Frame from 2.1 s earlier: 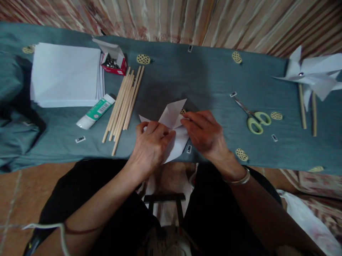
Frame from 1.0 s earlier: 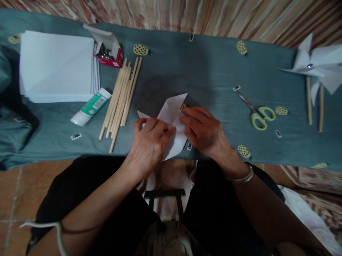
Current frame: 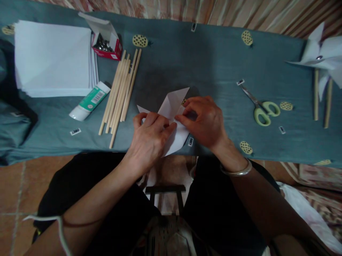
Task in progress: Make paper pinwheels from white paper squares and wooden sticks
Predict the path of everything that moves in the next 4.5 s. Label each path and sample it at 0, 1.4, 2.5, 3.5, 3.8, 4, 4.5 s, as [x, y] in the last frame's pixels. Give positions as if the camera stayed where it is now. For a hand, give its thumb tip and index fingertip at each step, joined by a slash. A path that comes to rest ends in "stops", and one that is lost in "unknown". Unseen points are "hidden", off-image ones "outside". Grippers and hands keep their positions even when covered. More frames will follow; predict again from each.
left hand: [170, 132]/[176, 127] [179, 136]/[177, 130] [175, 120]/[170, 125] [175, 117]/[171, 122] [178, 122]/[173, 125] [173, 125]/[176, 126] [171, 126]/[175, 128]
right hand: [177, 114]/[183, 120] [173, 116]/[181, 120] [175, 118]/[182, 120] [177, 120]/[180, 119] [178, 121]/[180, 119] [177, 121]/[181, 119] [188, 109]/[184, 105]

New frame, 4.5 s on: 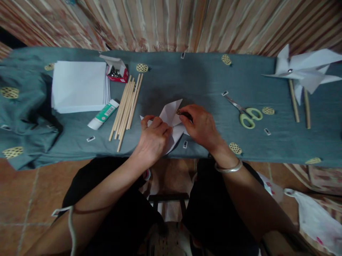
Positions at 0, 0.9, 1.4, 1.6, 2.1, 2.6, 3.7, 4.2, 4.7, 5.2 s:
left hand: [168, 132]/[172, 133] [171, 133]/[171, 134] [168, 133]/[170, 134] [166, 134]/[170, 134] [166, 134]/[171, 131] [166, 136]/[171, 132] [161, 127]/[135, 93] [173, 128]/[170, 110] [180, 125]/[174, 116] [177, 122]/[171, 116]
right hand: [181, 117]/[178, 114] [173, 122]/[174, 114] [175, 119]/[173, 115] [181, 115]/[177, 118] [170, 122]/[173, 117] [173, 127]/[172, 124] [176, 127]/[175, 122] [180, 123]/[181, 115] [179, 124]/[179, 117] [193, 111]/[183, 111]

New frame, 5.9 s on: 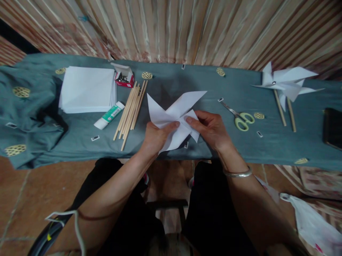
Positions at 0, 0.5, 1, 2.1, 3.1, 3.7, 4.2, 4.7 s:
white folded paper pinwheel: [178, 122] [178, 124] [181, 126] [182, 129] [181, 123] [180, 124] [183, 122] [184, 125]
left hand: [181, 123]/[176, 118] [181, 126]/[177, 120] [183, 127]/[177, 121] [184, 130]/[179, 127] [185, 124]/[179, 118] [183, 126]/[180, 122] [186, 123]/[181, 118] [189, 126]/[183, 121]
right hand: [185, 119]/[182, 120] [187, 120]/[183, 126] [191, 123]/[189, 129] [190, 132]/[193, 138] [182, 127]/[181, 120] [181, 125]/[181, 120] [187, 122]/[185, 115] [186, 125]/[185, 119]

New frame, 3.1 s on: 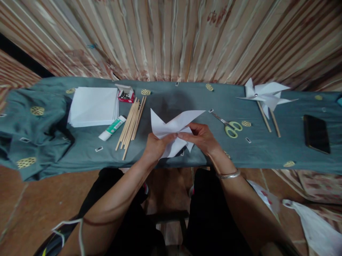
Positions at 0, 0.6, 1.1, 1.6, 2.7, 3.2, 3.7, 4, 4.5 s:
right hand: [177, 137]/[176, 130] [176, 135]/[176, 131] [181, 133]/[179, 127] [180, 135]/[180, 130] [183, 134]/[183, 133] [181, 133]/[183, 130] [210, 118]/[207, 117] [208, 110]/[209, 108] [125, 92]/[124, 98]

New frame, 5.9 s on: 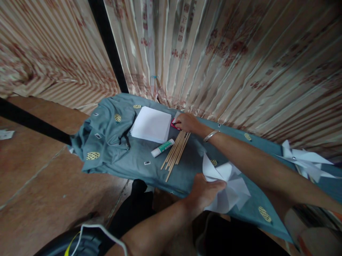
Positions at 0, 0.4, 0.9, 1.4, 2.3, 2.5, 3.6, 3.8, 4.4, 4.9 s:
white folded paper pinwheel: [226, 184] [225, 184] [225, 184] [225, 184] [225, 181] [217, 168] [223, 157] [226, 158] [230, 161] [230, 161]
silver thumbtack: hidden hidden hidden hidden [185, 116] [232, 120] [255, 160] [259, 167] [235, 163] [233, 163]
left hand: [225, 184]/[227, 177] [226, 185]/[227, 180] [226, 185]/[227, 178] [226, 185]/[228, 179] [227, 182]/[227, 177] [219, 170]/[215, 166] [229, 158]/[220, 155] [229, 157]/[223, 156] [233, 161]/[229, 163] [232, 162]/[229, 164]
right hand: [176, 125]/[177, 126] [177, 125]/[175, 126] [178, 123]/[176, 124] [179, 123]/[176, 123] [185, 118]/[185, 120] [229, 125]/[230, 123] [236, 175]/[234, 176] [254, 170]/[254, 170] [237, 167]/[237, 165] [236, 167]/[235, 165]

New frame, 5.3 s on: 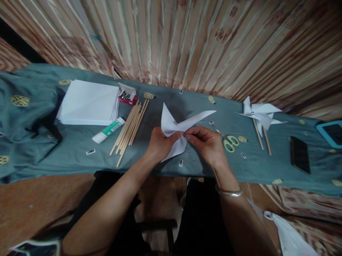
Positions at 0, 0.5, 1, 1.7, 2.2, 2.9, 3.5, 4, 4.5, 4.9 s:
right hand: [185, 137]/[186, 135] [186, 136]/[187, 135] [185, 135]/[186, 134] [185, 137]/[192, 118] [185, 137]/[189, 120] [184, 135]/[187, 127] [183, 136]/[186, 129] [182, 137]/[185, 126] [182, 137]/[184, 126] [181, 137]/[184, 129]

